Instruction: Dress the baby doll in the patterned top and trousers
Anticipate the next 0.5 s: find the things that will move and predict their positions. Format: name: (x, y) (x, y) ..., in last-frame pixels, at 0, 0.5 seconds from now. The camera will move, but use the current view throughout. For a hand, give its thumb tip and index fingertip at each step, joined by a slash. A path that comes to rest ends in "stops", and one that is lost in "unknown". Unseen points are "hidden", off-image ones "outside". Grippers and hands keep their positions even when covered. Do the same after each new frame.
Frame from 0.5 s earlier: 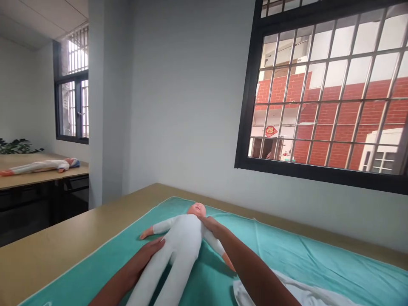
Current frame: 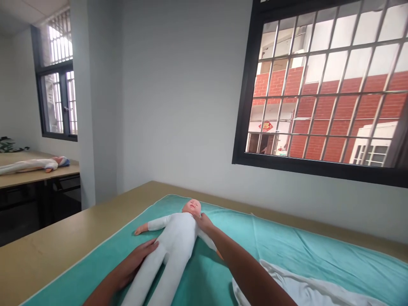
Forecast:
baby doll with white cloth body: (176, 239) (174, 248)
right hand: (194, 214)/(198, 216) (338, 288)/(329, 281)

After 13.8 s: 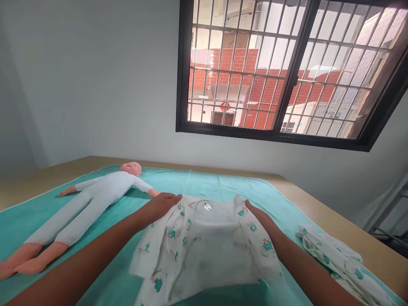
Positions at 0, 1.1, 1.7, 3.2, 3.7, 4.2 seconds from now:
baby top with teal pattern: (205, 247) (201, 215) (204, 215) (208, 225) (217, 227) (209, 225)
left hand: (182, 195)/(171, 208) (222, 232)/(220, 232) (227, 236)/(228, 240) (198, 205)/(200, 199) (217, 199)/(217, 199) (213, 192)/(214, 193)
right hand: (245, 201)/(239, 210) (233, 203)/(229, 201) (240, 193)/(234, 194) (239, 214)/(238, 217) (247, 201)/(244, 201) (225, 234)/(222, 226)

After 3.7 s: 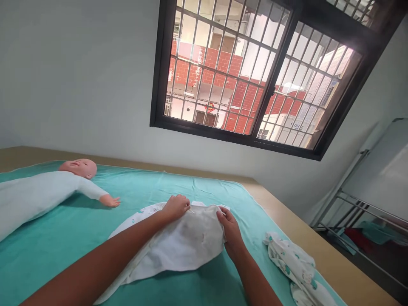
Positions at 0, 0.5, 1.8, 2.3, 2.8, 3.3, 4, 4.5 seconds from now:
baby top with teal pattern: (185, 240) (175, 238) (174, 233) (174, 233) (174, 233) (168, 237) stops
left hand: (189, 205)/(189, 205) (186, 197)/(187, 198) (154, 222)/(157, 217) (150, 225)/(155, 219) (157, 236)/(158, 232) (123, 227)/(117, 230) (124, 221)/(126, 216) (103, 199)/(105, 201)
right hand: (219, 211)/(216, 209) (191, 251)/(188, 242) unknown

